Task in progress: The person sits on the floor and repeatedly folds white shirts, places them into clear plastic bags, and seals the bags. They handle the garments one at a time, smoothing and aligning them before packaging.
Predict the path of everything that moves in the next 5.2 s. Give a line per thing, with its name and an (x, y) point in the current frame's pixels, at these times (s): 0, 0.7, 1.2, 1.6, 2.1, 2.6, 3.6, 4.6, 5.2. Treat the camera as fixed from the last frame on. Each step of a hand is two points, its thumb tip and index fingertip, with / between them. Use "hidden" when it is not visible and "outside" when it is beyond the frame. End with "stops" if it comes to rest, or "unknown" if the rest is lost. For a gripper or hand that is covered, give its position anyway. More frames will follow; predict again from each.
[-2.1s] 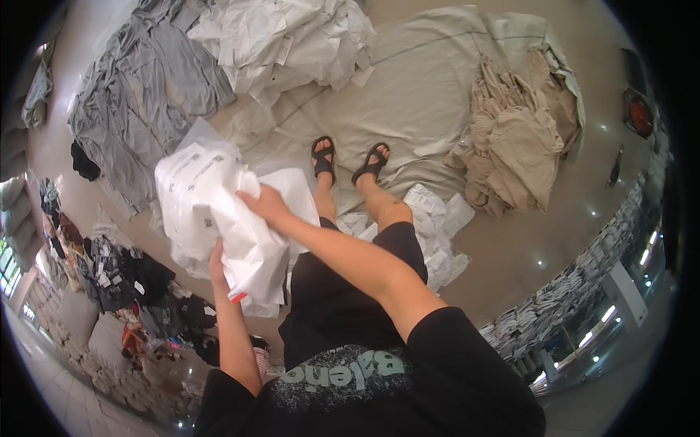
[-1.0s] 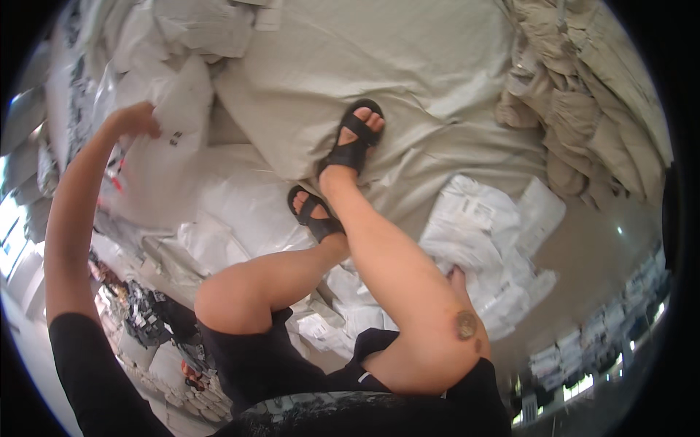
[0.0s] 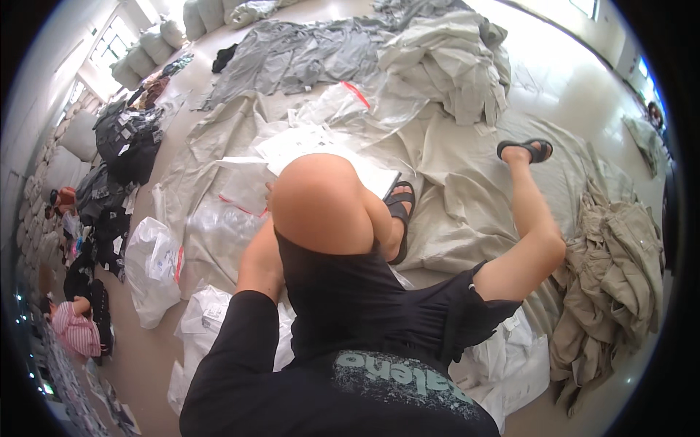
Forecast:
stack of clear plastic bags: (301, 147) (286, 162) (296, 156) (294, 145) stops
white shirt with logo: hidden hidden hidden hidden (424, 60) (406, 55) (426, 150) (413, 79) (421, 101)
left hand: (296, 183)/(279, 186) (301, 185)/(292, 171) (299, 168)/(292, 169) (376, 145)/(373, 147) (395, 154)/(392, 157) (376, 127)/(366, 116) (405, 182)/(411, 174) (366, 11)/(351, 10) (369, 7)/(360, 9)
right hand: (493, 122)/(491, 126) (501, 270)/(499, 268) (445, 376)/(444, 386) (420, 120)/(416, 123) (413, 63)/(418, 71) (440, 39)/(432, 40) (421, 232)/(443, 197) (507, 37)/(509, 46) (524, 57)/(523, 59)

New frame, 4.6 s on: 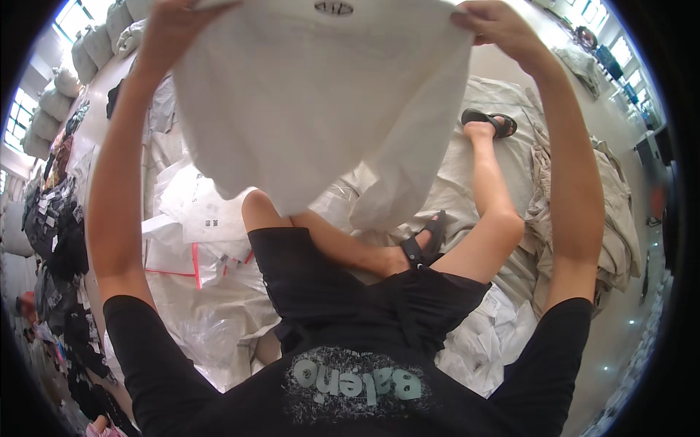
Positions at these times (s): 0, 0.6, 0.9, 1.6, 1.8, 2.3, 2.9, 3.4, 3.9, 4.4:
white shirt with logo: (323, 104) (337, 119) (333, 137) (332, 152) (321, 153) (322, 135) (338, 149) (355, 152) (351, 158) (353, 162)
left hand: (234, 21)/(214, 26) (242, 10)/(231, 16) (296, 105)/(297, 89) (202, 157)/(202, 159) (175, 166)/(172, 166) (272, 109)/(282, 94) (269, 176)/(260, 166) (310, 122)/(305, 109) (314, 111)/(306, 105) (300, 85)/(293, 84)
right hand: (452, 15)/(452, 24) (464, 28)/(460, 28) (384, 122)/(381, 104) (316, 130)/(315, 113) (296, 148)/(298, 131) (299, 126)/(304, 119) (348, 164)/(363, 153) (411, 137)/(407, 145) (292, 218)/(299, 192) (376, 178)/(392, 147)

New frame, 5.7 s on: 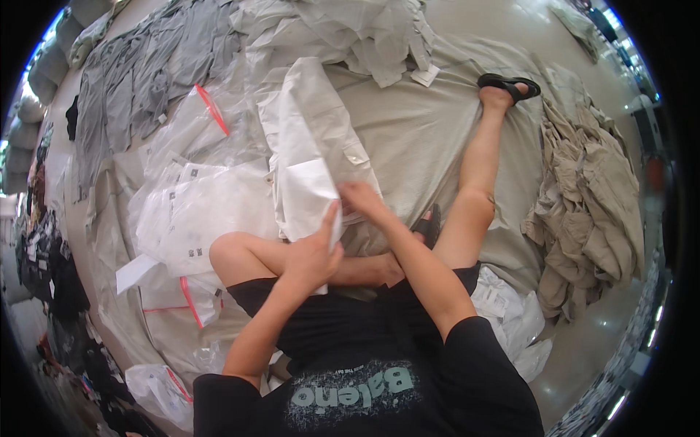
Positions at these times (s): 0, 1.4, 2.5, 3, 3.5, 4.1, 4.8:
white shirt with logo: (315, 158) (342, 168) (323, 193) (328, 188) (333, 187) (346, 178) (383, 180)
left hand: (337, 246)/(328, 200) (326, 179)/(323, 168) (281, 187)/(264, 182) (301, 177)/(282, 160) (301, 191)/(280, 187) (339, 195)/(319, 187) (277, 209)/(272, 203)
right hand: (340, 184)/(333, 189) (387, 176)/(372, 167) (338, 178)/(346, 146) (352, 163)/(367, 140) (360, 177)/(366, 166) (358, 185)/(380, 162) (387, 182)/(389, 160)

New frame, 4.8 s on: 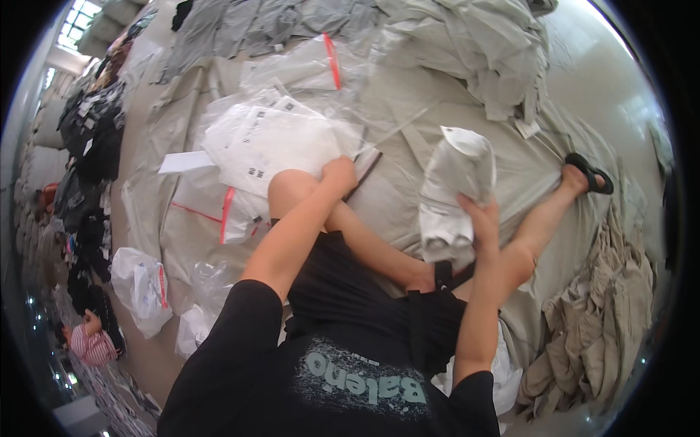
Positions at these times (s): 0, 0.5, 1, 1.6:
white shirt with logo: (456, 194) (494, 227) (398, 285) (392, 278)
clear bag with black zipper: (301, 147) (379, 165) (401, 151) (372, 157)
left hand: (347, 176)/(344, 169) (421, 200)/(412, 204) (421, 205)/(427, 207) (390, 159)/(394, 167)
right hand: (459, 198)/(468, 181) (495, 249)/(506, 225) (449, 288)/(424, 258) (439, 288)/(419, 254)

